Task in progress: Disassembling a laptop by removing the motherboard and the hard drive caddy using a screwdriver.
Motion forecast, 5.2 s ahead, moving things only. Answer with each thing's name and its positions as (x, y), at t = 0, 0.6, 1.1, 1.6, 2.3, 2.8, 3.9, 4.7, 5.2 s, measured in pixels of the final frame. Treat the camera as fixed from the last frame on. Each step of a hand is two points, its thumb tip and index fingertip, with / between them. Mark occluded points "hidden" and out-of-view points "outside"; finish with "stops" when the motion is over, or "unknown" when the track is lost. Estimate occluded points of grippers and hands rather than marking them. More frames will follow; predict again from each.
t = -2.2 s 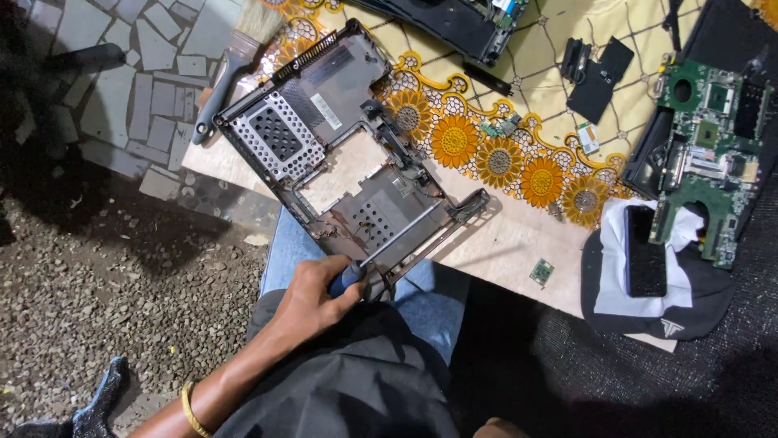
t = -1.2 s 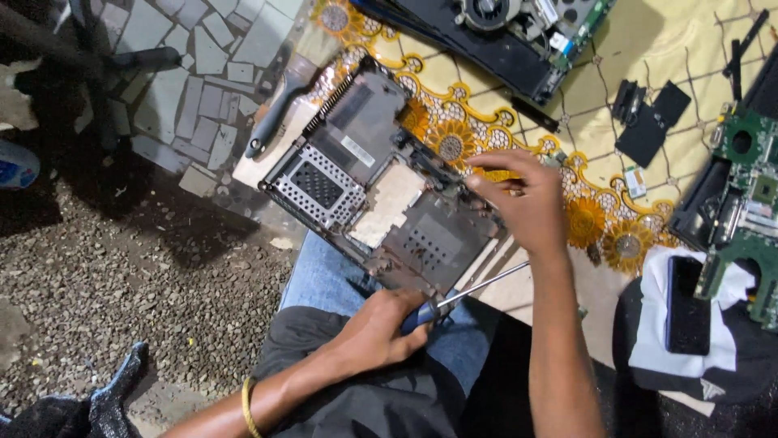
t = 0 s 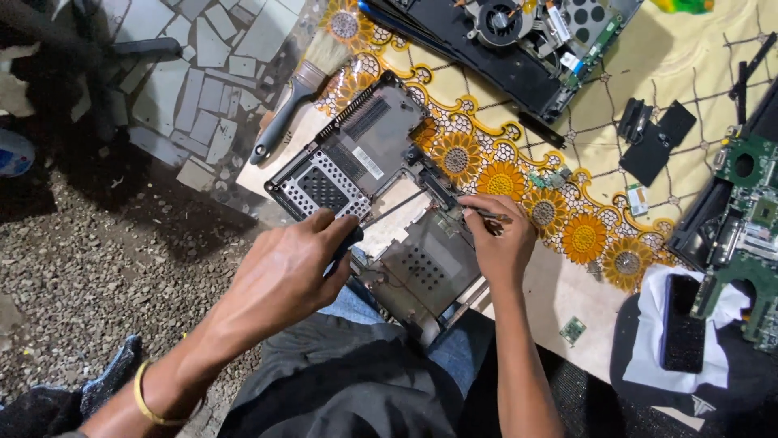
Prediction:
blue-handled screwdriver: (374, 220) (385, 207) hidden hidden hidden hidden (375, 162) (297, 285) (318, 263)
left hand: (343, 255)/(352, 230) (347, 235)/(356, 224) (467, 162)/(456, 177) (389, 161)/(382, 163) (398, 177)/(385, 187) (406, 188)/(399, 190) (358, 174)/(374, 150) (323, 289)/(310, 279) (335, 293)/(323, 307)
right hand: (470, 205)/(459, 197) (468, 211)/(453, 196) (467, 214)/(462, 210) (462, 212)/(458, 195) (467, 211)/(462, 200) (466, 205)/(461, 200) (466, 206)/(466, 196) (567, 210)/(567, 200) (546, 266)/(539, 262)

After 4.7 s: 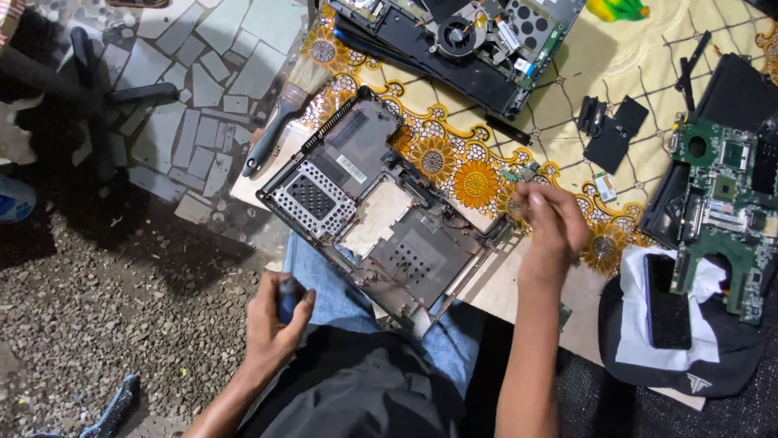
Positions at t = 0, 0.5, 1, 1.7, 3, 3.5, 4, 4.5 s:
blue-handled screwdriver: (287, 296) (307, 277) (313, 270) (317, 285) (331, 278) (324, 271) stops
left hand: (312, 298)/(299, 290) (325, 305)/(315, 320) (336, 294)/(327, 306) (335, 299)/(330, 307) (348, 297)/(344, 306) (350, 294)/(347, 299) stops
right hand: (532, 200)/(530, 191) (522, 258)/(516, 255) (500, 241)/(513, 234) (489, 237)/(500, 228) (503, 229)/(523, 224) (451, 200)/(455, 191) (462, 226)/(459, 217) (449, 235)/(445, 219)

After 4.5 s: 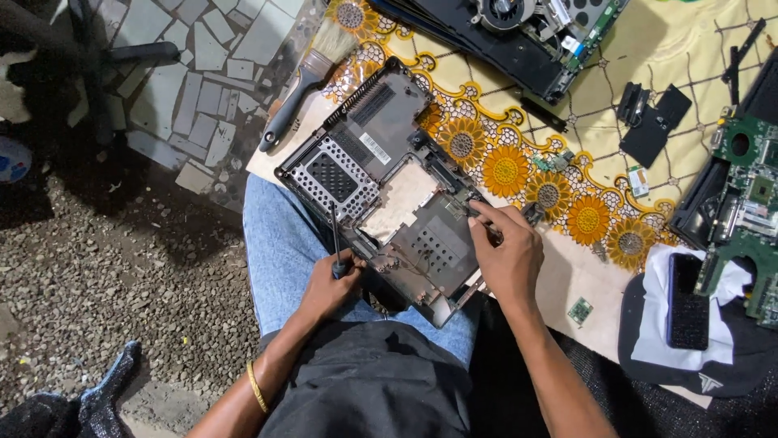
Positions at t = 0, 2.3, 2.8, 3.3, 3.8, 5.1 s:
blue-handled screwdriver: (337, 246) (323, 268) (261, 186) (288, 149) (272, 154) (265, 160)
perforated metal hard drive caddy: (333, 179) (333, 179) (333, 179) (337, 170) (396, 199) (593, 73)
left hand: (362, 275)/(362, 278) (346, 260)/(343, 270) (284, 165)/(276, 143) (304, 175)/(294, 149) (298, 171)/(289, 146) (297, 171)/(288, 148)
right hand: (475, 222)/(471, 205) (302, 417)/outside (371, 211)/(369, 199) (360, 188)/(370, 191) (430, 214)/(432, 216) (562, 246)/(561, 240)

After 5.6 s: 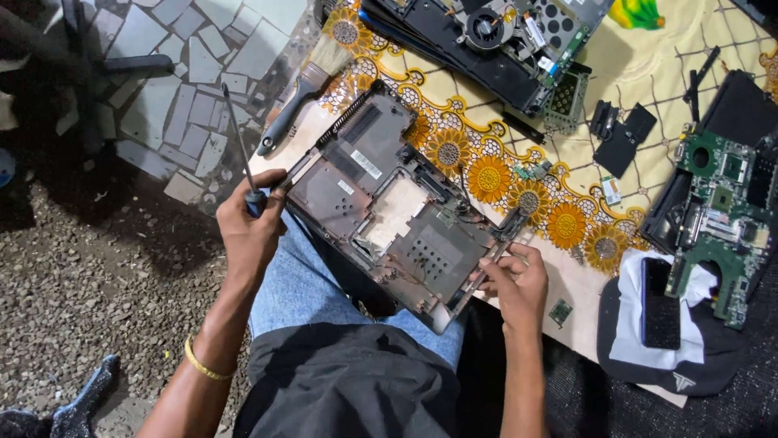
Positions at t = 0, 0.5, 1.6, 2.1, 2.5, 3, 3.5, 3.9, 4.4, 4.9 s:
blue-handled screwdriver: (244, 164) (310, 179) (269, 194) (377, 150) (459, 115) (558, 74) (528, 30) (557, 17) (612, 160) (604, 155)
laptop bottom case: (395, 207) (430, 206) (441, 204) (451, 198) (450, 201) (450, 202) stops
cooling fan with heatsink: (485, 28) (485, 28) (485, 28) (485, 28) (485, 28) (485, 28) (501, 22) (525, 23) (588, 161) (578, 165)
left hand: (279, 191)/(281, 173) (325, 210)/(328, 197) (301, 179)/(303, 165) unknown
right hand: (483, 261)/(507, 249) (531, 253)/(543, 239) (546, 250)/(543, 253) (553, 248)/(549, 252) (557, 247)/(551, 254) (552, 247)/(547, 252) (549, 246)/(544, 250) stops

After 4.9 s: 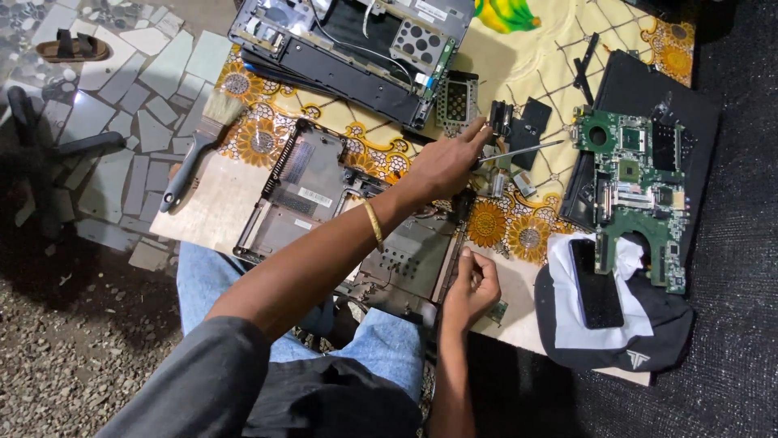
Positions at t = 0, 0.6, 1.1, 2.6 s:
blue-handled screwdriver: (508, 153) (320, 361) (254, 331) (248, 176)
cooling fan with heatsink: (484, 168) (460, 152) stops
left hand: (459, 168)/(488, 128) (300, 386)/(307, 370) (248, 365)/(249, 351) (222, 193)/(202, 170)
right hand: (470, 251)/(467, 256) (495, 253)/(488, 252) (443, 73)/(444, 81) (461, 283)/(472, 266)

